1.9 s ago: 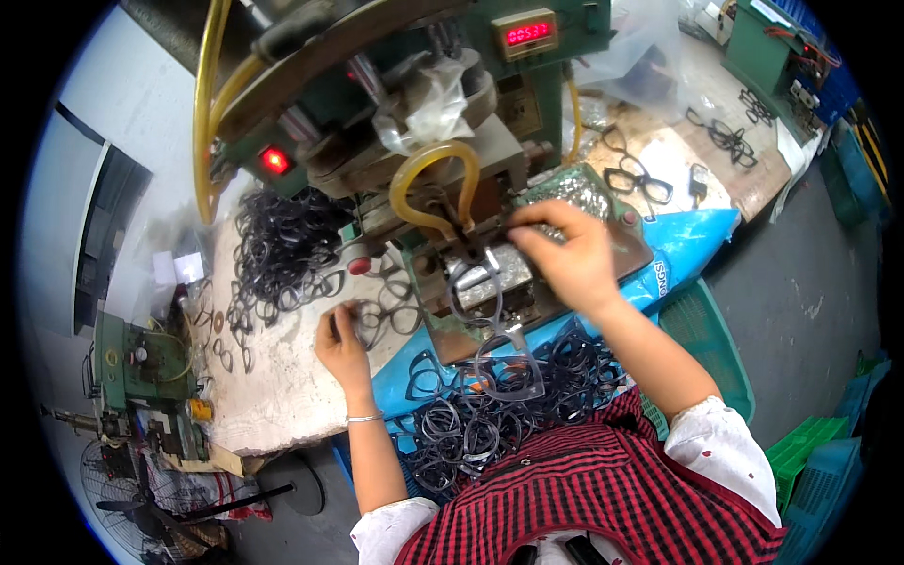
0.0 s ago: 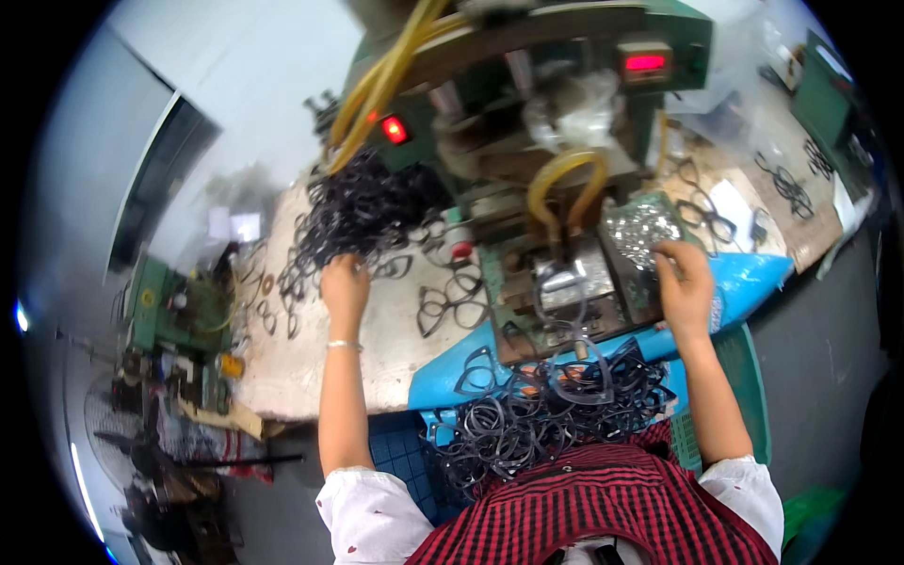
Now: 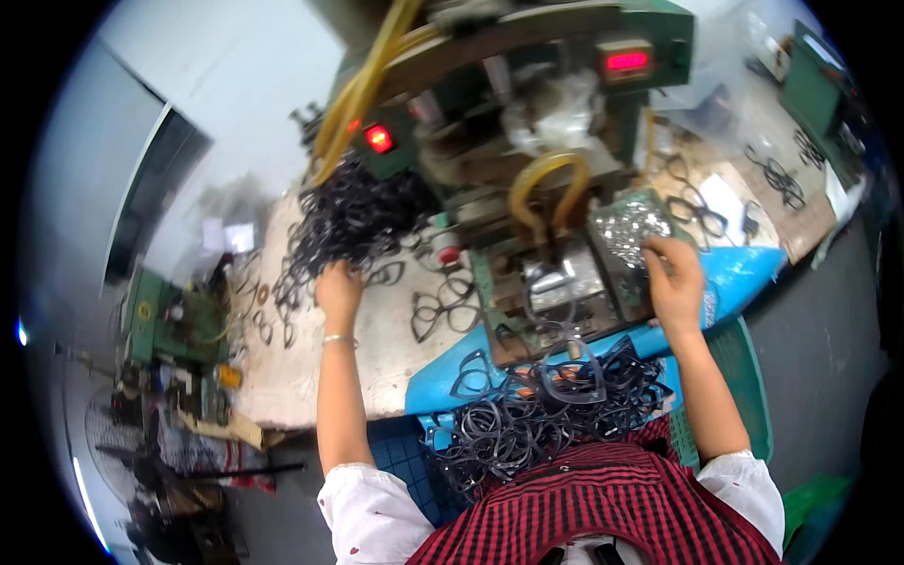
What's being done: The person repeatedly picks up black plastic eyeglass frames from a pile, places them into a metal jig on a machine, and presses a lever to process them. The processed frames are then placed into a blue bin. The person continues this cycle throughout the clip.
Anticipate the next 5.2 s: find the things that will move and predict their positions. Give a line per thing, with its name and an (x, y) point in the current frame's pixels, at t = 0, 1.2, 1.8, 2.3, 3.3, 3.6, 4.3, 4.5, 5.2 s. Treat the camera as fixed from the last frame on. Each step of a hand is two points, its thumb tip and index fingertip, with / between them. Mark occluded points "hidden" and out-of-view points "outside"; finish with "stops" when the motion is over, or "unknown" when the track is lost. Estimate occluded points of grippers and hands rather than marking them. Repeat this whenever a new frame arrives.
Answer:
black plastic eyeglass frame: (370, 275) (405, 247) (569, 333) (568, 332) (568, 332) (568, 332) hidden hidden hidden
black plastic eyeglass frame: hidden hidden hidden hidden hidden (405, 296) (571, 333) stops
left hand: (362, 272)/(353, 269) (416, 269)/(419, 254) (563, 347)/(574, 333) (468, 345)/(463, 326) (446, 290)/(435, 291) (397, 276)/(397, 284) (562, 352)/(574, 335) (564, 356)/(578, 334) (391, 285)/(384, 278)
right hand: (656, 253)/(656, 244) (562, 270)/(572, 222) (668, 270)/(670, 255) (671, 269)/(674, 266) (576, 255)/(585, 218) (569, 258)/(583, 215) (676, 256)/(669, 238) (671, 270)/(669, 257) (646, 258)/(648, 246)

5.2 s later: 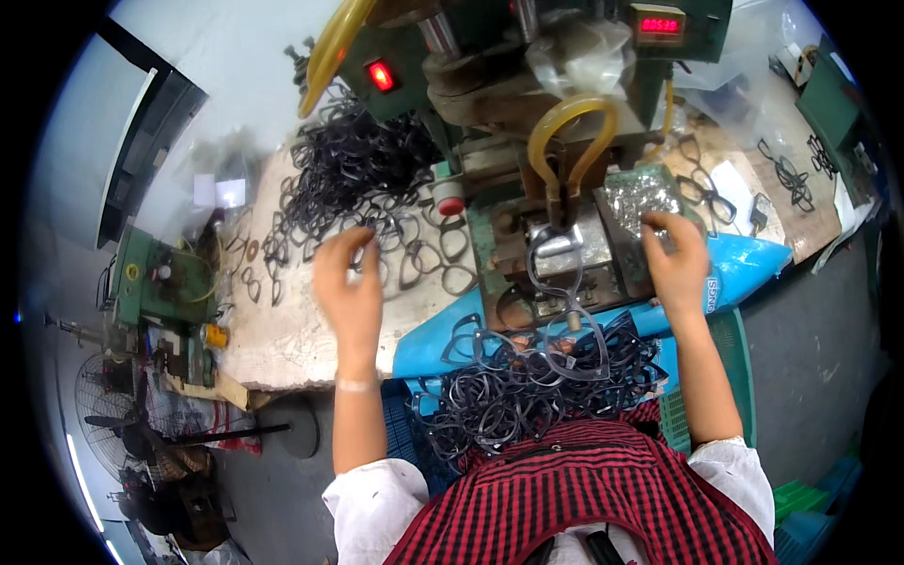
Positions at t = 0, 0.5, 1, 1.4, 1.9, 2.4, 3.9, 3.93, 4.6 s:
black plastic eyeglass frame: hidden (378, 241) (381, 256) (474, 279) (552, 307) (568, 309) hidden hidden hidden
black plastic eyeglass frame: hidden hidden hidden hidden hidden hidden (511, 280) (534, 298) (566, 308)
left hand: (376, 248)/(370, 240) (394, 236)/(393, 239) (381, 262)/(389, 247) (503, 294)/(511, 281) (558, 322)/(572, 308) (391, 234)/(379, 215) (510, 297)/(519, 279) (536, 311)/(545, 290) (560, 344)/(575, 318)
right hand: (649, 232)/(651, 220) (679, 268)/(681, 257) (576, 226)/(589, 180) (581, 251)/(587, 183) (664, 258)/(666, 249) (672, 242)/(675, 240) (579, 246)/(586, 182) (584, 243)/(589, 181) (660, 257)/(664, 252)

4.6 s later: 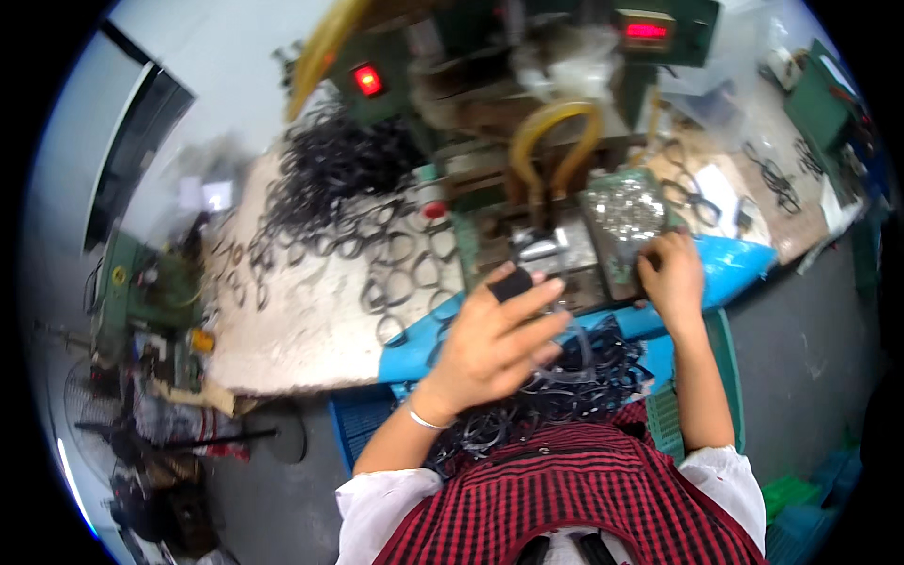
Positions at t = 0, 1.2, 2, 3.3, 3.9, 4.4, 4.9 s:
black plastic eyeglass frame: hidden (399, 268) (554, 307) (554, 312) (554, 312) hidden hidden
black plastic eyeglass frame: hidden hidden hidden hidden (393, 261) (563, 300) (555, 300)
left hand: (548, 347)/(563, 320) (378, 251)/(383, 246) (541, 322)/(561, 307) (339, 235)/(340, 230) (349, 278)/(379, 258) (584, 385)/(533, 363) (597, 374)/(564, 357)
right hand: (647, 260)/(651, 255) (564, 224)/(571, 195) (646, 213)/(661, 173) (691, 270)/(692, 259) (562, 228)/(577, 189) (618, 244)/(612, 215) (649, 253)/(648, 245)

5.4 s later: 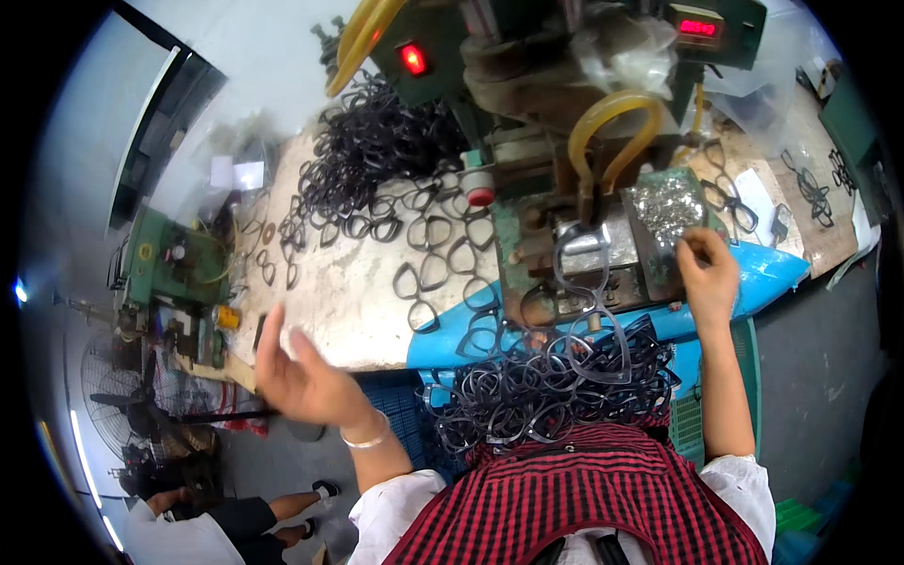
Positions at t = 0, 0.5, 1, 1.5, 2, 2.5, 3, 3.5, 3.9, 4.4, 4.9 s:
black plastic eyeglass frame: hidden hidden (404, 248) (495, 265) (598, 304) (592, 304) (592, 304) (592, 304) hidden hidden hidden
black plastic eyeglass frame: hidden hidden hidden (416, 246) (416, 246) (416, 246) (409, 250) (421, 242) (427, 199) (592, 302) (594, 304)
left hand: (308, 327)/(290, 309) (368, 269)/(369, 252) (400, 249)/(397, 240) (490, 319)/(501, 303) (587, 325)/(605, 308) (399, 333)/(393, 318) (388, 255)/(386, 241) (414, 241)/(418, 234) (419, 226)/(421, 210) (581, 319)/(601, 303) (502, 353)/(503, 336)
right hand: (683, 246)/(685, 238) (723, 283)/(726, 272) (605, 226)/(618, 186) (598, 246)/(613, 184) (690, 251)/(694, 235) (691, 253)/(694, 247) (716, 273)/(718, 266) (606, 221)/(617, 184) (594, 224)/(609, 176) (702, 230)/(712, 203) (688, 249)/(692, 245)

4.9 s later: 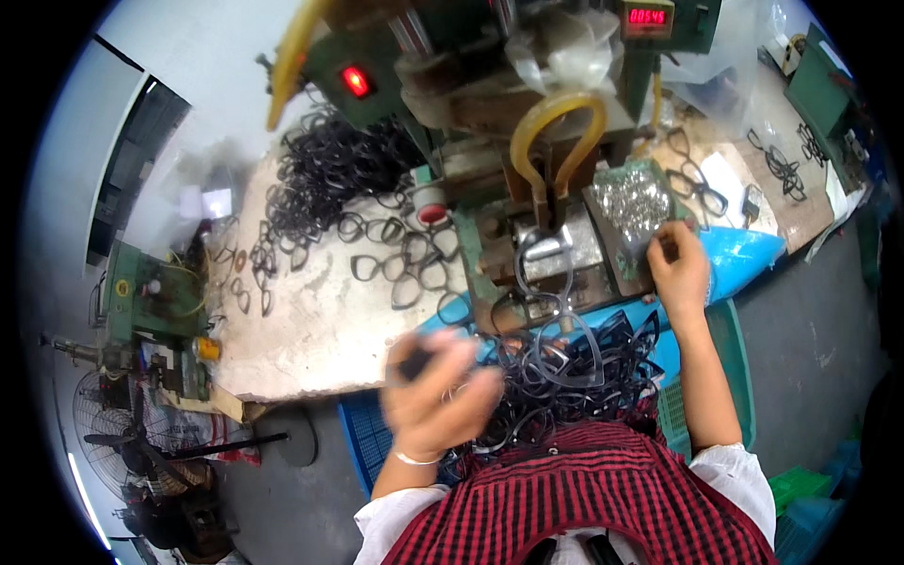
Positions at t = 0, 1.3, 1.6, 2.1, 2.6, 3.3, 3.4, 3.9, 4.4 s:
black plastic eyeglass frame: (379, 267) (370, 293) (398, 258) (558, 309) (556, 312) (556, 312) (556, 312) (556, 312) hidden
black plastic eyeglass frame: hidden hidden hidden hidden hidden (366, 267) (351, 257) (391, 288) (542, 302)
left hand: (470, 367)/(467, 352) (371, 286)/(368, 266) (414, 262)/(411, 249) (544, 323)/(563, 311) (417, 324)/(415, 307) (360, 273)/(361, 261) (356, 267)/(354, 262) (378, 268)/(410, 281) (553, 280)/(568, 302)
right hand: (654, 240)/(658, 235) (559, 223)/(569, 177) (550, 245)/(560, 182) (659, 231)/(665, 213) (657, 241)/(661, 239) (689, 270)/(691, 261) (658, 262)/(658, 250) (558, 223)/(572, 179) (638, 205)/(648, 166)

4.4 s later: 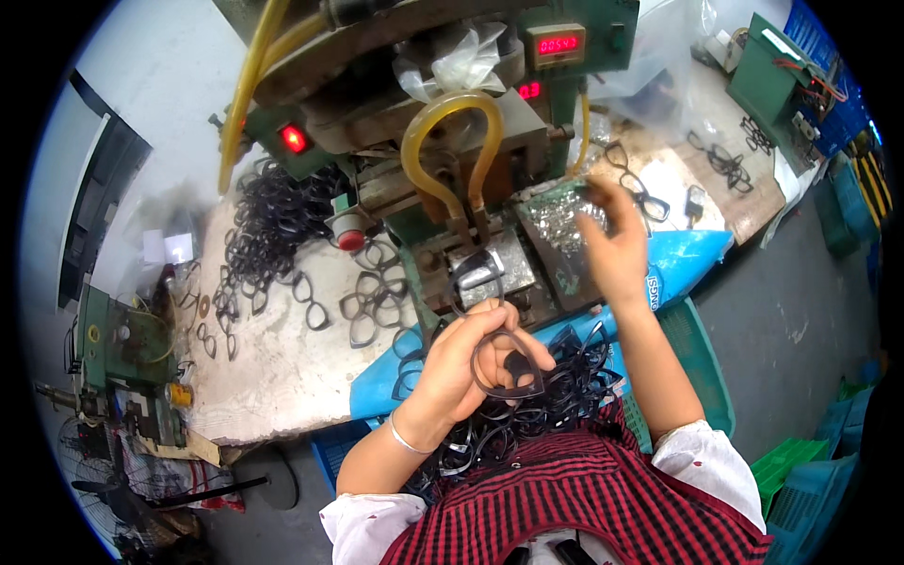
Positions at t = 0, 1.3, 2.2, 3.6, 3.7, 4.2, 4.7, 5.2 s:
black plastic eyeglass frame: (309, 301) (324, 305) (318, 255) (497, 331) (497, 331) (497, 331) (497, 331) hidden
black plastic eyeglass frame: hidden hidden hidden hidden hidden hidden (360, 314) (474, 377)
left hand: (495, 303)/(510, 322) (305, 311)/(306, 297) (324, 257)/(324, 238) (441, 400)/(416, 373) (346, 360)/(320, 343) (345, 298)/(343, 292) (343, 299)/(365, 304) (462, 323)/(481, 352)
right hand: (576, 225)/(584, 186) (627, 260)/(625, 250) (487, 251)/(502, 199) (584, 255)/(588, 252) (587, 248)/(591, 244) (634, 275)/(633, 266) (500, 253)/(508, 215) (505, 267)/(507, 212)

